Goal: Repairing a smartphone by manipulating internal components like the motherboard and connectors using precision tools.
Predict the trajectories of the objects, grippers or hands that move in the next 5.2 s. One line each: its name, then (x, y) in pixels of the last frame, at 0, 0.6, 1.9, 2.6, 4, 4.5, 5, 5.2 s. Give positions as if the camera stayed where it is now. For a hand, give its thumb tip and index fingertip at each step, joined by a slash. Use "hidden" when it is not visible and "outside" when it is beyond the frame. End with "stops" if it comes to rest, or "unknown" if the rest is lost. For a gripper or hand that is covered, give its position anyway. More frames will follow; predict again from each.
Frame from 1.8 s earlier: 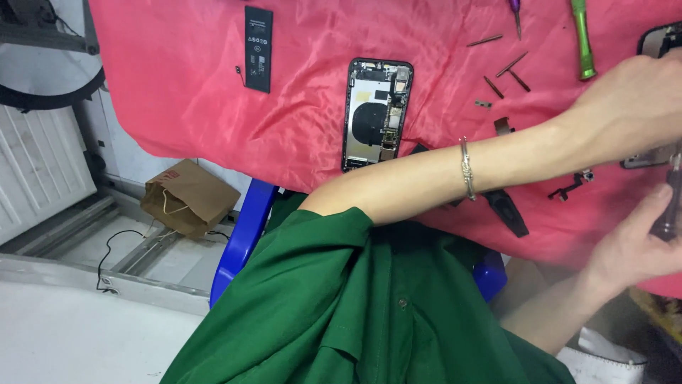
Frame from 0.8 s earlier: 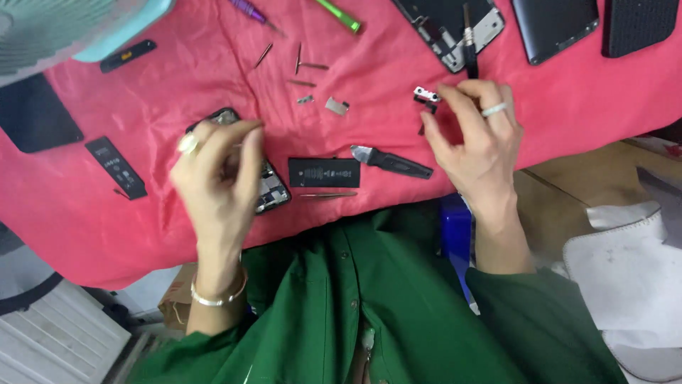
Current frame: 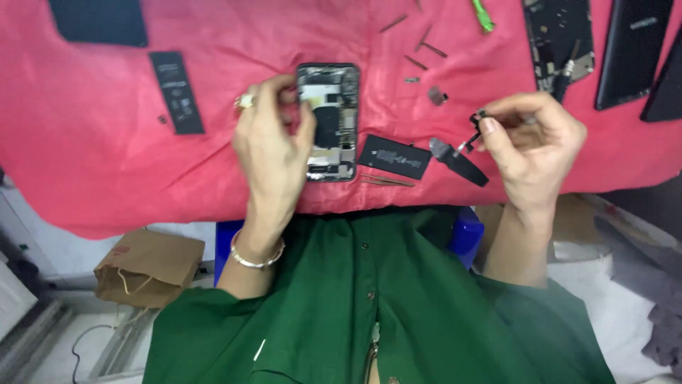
front camera module with flex cables: (478, 119) (359, 139) (351, 180) (362, 246) (345, 273) (328, 283) (335, 285) (335, 288)
left hand: (301, 103)/(295, 83) (345, 157)/(342, 133) (342, 199)/(336, 171) (300, 231)/(283, 226) (283, 255)/(284, 266) (307, 307)/(318, 308) (319, 314)/(325, 305) (319, 312)/(325, 304)
right hand: (482, 115)/(492, 110) (351, 144)/(349, 108) (364, 183)/(359, 188) (378, 272)/(378, 273) (355, 306)/(355, 308) (336, 302)/(336, 311) (333, 308)/(333, 310) (332, 312)/(335, 321)

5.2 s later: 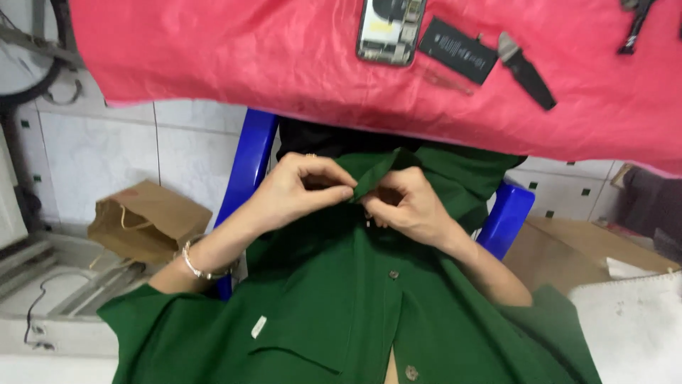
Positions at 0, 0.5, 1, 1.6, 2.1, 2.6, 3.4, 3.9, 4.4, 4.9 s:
front camera module with flex cables: (364, 203) (358, 204) (357, 205) (360, 192) (398, 208) (427, 220) (431, 219) (428, 215) (428, 109) outside
left hand: (351, 192)/(359, 184) (347, 194)/(356, 183) (343, 192)/(353, 184) (345, 190)/(351, 179) (367, 215)/(373, 160) (412, 239)/(411, 204) (416, 239)/(414, 207) (416, 234)/(411, 203) (411, 112)/(414, 95) outside
right hand: (365, 202)/(366, 212) (357, 204)/(359, 214) (358, 202)/(363, 217) (366, 191)/(362, 201) (417, 209)/(411, 214) (451, 226)/(437, 224) (458, 224)/(440, 231) (453, 220)/(436, 223) (446, 115)/(441, 117) outside

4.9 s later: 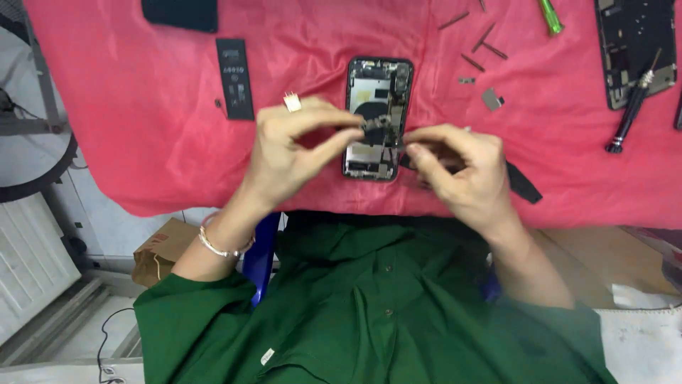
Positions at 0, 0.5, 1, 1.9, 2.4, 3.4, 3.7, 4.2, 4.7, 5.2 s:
front camera module with flex cables: (378, 127) (371, 68) (375, 61) (380, 63) (384, 62) (377, 60) (378, 62) (378, 62) (379, 66) (386, 66)
left hand: (360, 130)/(364, 122) (358, 71)/(356, 59) (363, 64)/(361, 52) (365, 63)/(363, 51) (368, 67)/(364, 53) (358, 65)/(354, 47) (364, 70)/(350, 60) (363, 68)/(353, 62) (368, 72)/(359, 65) (378, 67)/(395, 62)
right hand: (412, 147)/(407, 140) (402, 94)/(404, 81) (407, 86)/(405, 78) (411, 81)/(411, 73) (406, 75)/(408, 58) (398, 76)/(403, 65) (388, 98)/(401, 83) (399, 94)/(401, 89) (397, 93)/(404, 83) (409, 88)/(410, 89)

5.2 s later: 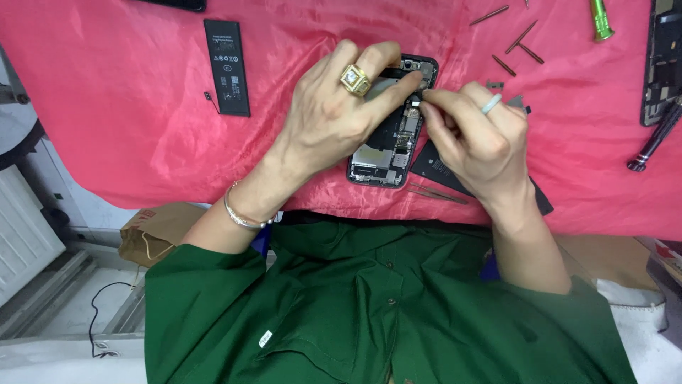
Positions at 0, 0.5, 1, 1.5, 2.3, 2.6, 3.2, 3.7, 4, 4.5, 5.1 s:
front camera module with flex cables: (406, 69) (409, 79) (406, 75) (395, 70) (394, 75) (383, 72) (385, 72) (387, 70) (392, 69) (399, 68) (403, 63)
left hand: (398, 72)/(419, 68) (400, 76)/(409, 81) (397, 66)/(405, 70) (386, 73)/(380, 77) (383, 79)/(372, 74) (371, 74)/(366, 66) (375, 78)/(370, 67) (375, 78)/(371, 68) (380, 77)/(379, 63) (387, 73)/(390, 59) (393, 75)/(391, 49)

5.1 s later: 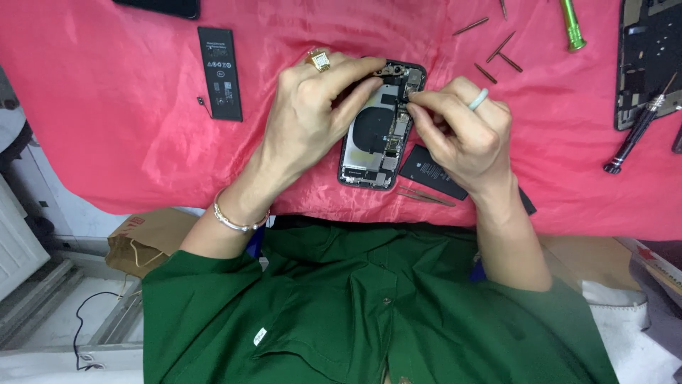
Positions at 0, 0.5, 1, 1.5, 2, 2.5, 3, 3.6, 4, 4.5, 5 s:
left hand: (381, 82)/(379, 59) (380, 74)/(387, 56) (374, 71)/(383, 68) (378, 77)/(389, 72) (378, 77)/(388, 73) (378, 78)/(387, 60) (378, 76)/(387, 62) (380, 63)/(379, 43) (376, 66)/(375, 42) (371, 61)/(367, 48) (375, 57)/(370, 50)
right hand: (411, 99)/(415, 97) (412, 99)/(416, 97) (418, 103)/(415, 103) (418, 106)/(413, 103) (418, 107)/(414, 105) (413, 105)/(421, 101) (415, 104)/(423, 100) (412, 106)/(416, 101) (395, 83)/(394, 64) (387, 76)/(389, 64) (386, 90)/(390, 70)

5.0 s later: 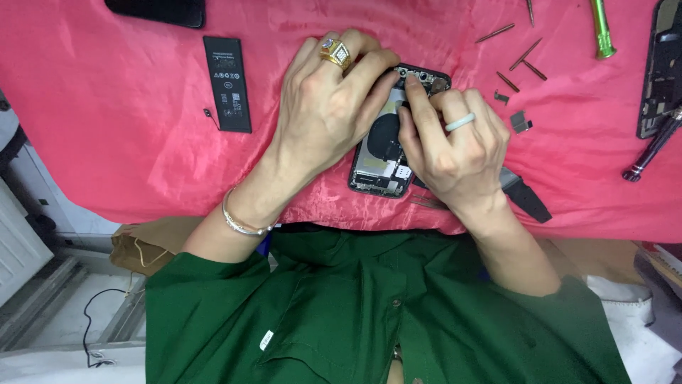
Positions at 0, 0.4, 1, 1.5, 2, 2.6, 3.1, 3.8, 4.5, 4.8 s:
open smartphone chassis: (396, 132) (399, 134) (402, 135) (404, 134) (404, 137) (413, 135) (412, 135) stops
left hand: (396, 67)/(391, 59) (403, 72)/(405, 58) (407, 72)/(407, 58) (406, 73)/(408, 62) (408, 78)/(409, 61) (411, 79)/(409, 60) (424, 127)/(429, 109) (421, 123)/(436, 104) (419, 126)/(412, 112) (421, 127)/(410, 113)
right hand: (406, 101)/(411, 79) (412, 104)/(417, 82) (418, 117)/(428, 90) (419, 113)/(428, 85) (419, 114)/(427, 90) (468, 133)/(473, 115) (453, 135)/(450, 127) (464, 126)/(456, 112) (455, 130)/(443, 121) (452, 131)/(437, 121)

